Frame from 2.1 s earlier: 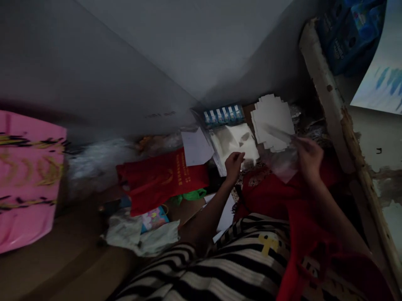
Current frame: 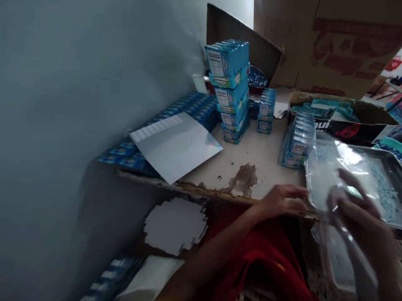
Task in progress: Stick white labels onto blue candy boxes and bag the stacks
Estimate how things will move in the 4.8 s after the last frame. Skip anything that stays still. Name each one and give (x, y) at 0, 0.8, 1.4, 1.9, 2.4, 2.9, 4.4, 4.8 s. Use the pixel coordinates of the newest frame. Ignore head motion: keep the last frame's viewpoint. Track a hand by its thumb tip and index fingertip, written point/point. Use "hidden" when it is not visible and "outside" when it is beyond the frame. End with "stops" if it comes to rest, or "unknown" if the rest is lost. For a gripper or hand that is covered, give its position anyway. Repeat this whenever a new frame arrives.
blue candy box tray: (268, 103) (268, 103) (265, 99) (238, 162) (227, 194) (237, 201) (231, 176) (231, 187)
clear plastic bag: (336, 251) (257, 163) (272, 194) (334, 239) (248, 135) (255, 151) (242, 150) (245, 152)
right hand: (338, 202)/(331, 176) (273, 175)/(270, 175) (281, 208)/(287, 213) (324, 214)/(333, 220) (244, 152)/(245, 151) (246, 168)/(246, 168) (257, 175)/(254, 177) (257, 187)/(253, 185)

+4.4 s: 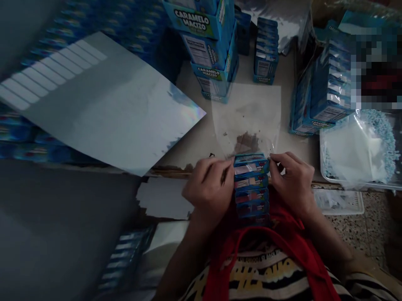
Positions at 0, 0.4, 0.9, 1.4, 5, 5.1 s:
blue candy box tray: (252, 189) (250, 193) (252, 192) (266, 208) (360, 51) (360, 51)
blue candy box tray: (266, 52) (266, 52) (266, 52) (266, 52) (245, 115) (239, 143)
clear plastic bag: (246, 121) (250, 122) (238, 132) (258, 168) (361, 50) (361, 50)
left hand: (230, 162)/(232, 162) (229, 168)/(226, 171) (238, 187)/(235, 192) (245, 227)/(242, 234) (258, 145)/(225, 113) (256, 175)/(221, 153)
right hand: (272, 158)/(267, 160) (270, 170)/(266, 169) (269, 188)/(265, 189) (283, 231)/(287, 236) (360, 184)/(351, 185) (357, 181)/(351, 181)

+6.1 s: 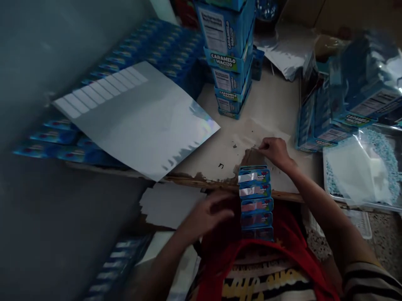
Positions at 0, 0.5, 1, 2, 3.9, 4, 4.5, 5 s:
blue candy box tray: (256, 203) (256, 203) (254, 201) (258, 197) (261, 207) (261, 202) (267, 177) (262, 178)
clear plastic bag: (263, 140) (258, 138) (257, 145) (260, 123) (263, 197) (263, 197) (268, 177) (263, 176)
right hand: (262, 149)/(260, 150) (260, 152)/(263, 157) (269, 166)/(267, 168) (279, 177)/(274, 172) (289, 256)/(292, 264) (288, 246)/(289, 253) (289, 218)/(288, 223) (275, 215)/(277, 193)

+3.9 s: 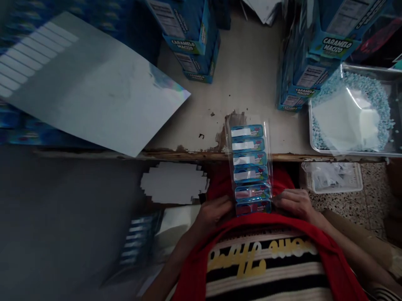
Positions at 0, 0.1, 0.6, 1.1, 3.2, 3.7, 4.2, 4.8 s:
blue candy box tray: (250, 170) (249, 165) (247, 137) (248, 143) outside stops
blue candy box tray: outside outside outside outside outside (199, 18) (251, 152) (252, 165)
clear plastic bag: (249, 159) (247, 158) (247, 135) (247, 140) outside stops
clear plastic bag: hidden hidden hidden hidden hidden hidden (353, 125) outside
left hand: (233, 202)/(233, 209) (234, 198)/(234, 203) (226, 177)/(231, 171) (239, 174)/(232, 157) unknown
right hand: (273, 202)/(277, 208) (272, 194)/(274, 200) (269, 169)/(267, 174) (262, 174)/(261, 152) (346, 150)/(346, 138) (323, 140)/(329, 138) (331, 139)/(333, 136) (337, 122)/(325, 123)

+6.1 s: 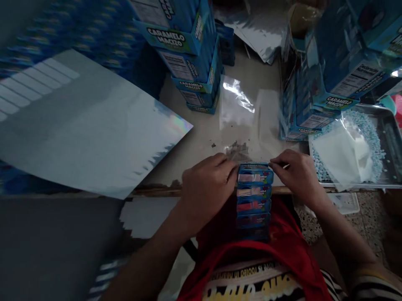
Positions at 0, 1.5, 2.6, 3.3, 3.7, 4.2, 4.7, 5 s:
blue candy box tray: (254, 201) (256, 192) (259, 206) (255, 199) (255, 197) (256, 196) (255, 200) (256, 197)
clear plastic bag: (250, 121) (259, 124) (262, 127) (250, 125) (253, 125) (256, 120) (252, 126) (251, 122)
left hand: (236, 166)/(237, 171) (240, 161)/(239, 161) (243, 175)/(241, 175) (236, 173)/(230, 170) (237, 169)/(234, 167) (237, 167)/(235, 168) (236, 171)/(235, 172) (237, 170)/(235, 165)
right hand: (271, 162)/(268, 164) (275, 162)/(272, 162) (277, 180)/(271, 181) (271, 172)/(269, 171) (271, 172)/(267, 175) (270, 172)/(268, 176) (270, 169)/(271, 168) (270, 167)/(264, 164)

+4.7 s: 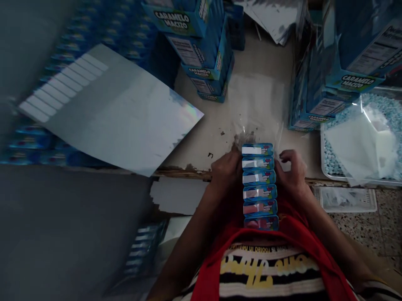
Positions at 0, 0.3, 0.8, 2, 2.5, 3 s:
clear plastic bag: (259, 113) (256, 108) (255, 108) (250, 110) (252, 107) (259, 111)
left hand: (242, 158)/(241, 159) (243, 157)/(241, 151) (239, 148)/(240, 147) (239, 164)/(239, 163) (237, 162)/(235, 166) (247, 166)/(240, 162)
right hand: (275, 158)/(277, 156) (276, 155)/(269, 152) (276, 155)/(274, 157) (275, 158)/(276, 157) (274, 165)/(269, 167) (276, 166)/(273, 167)

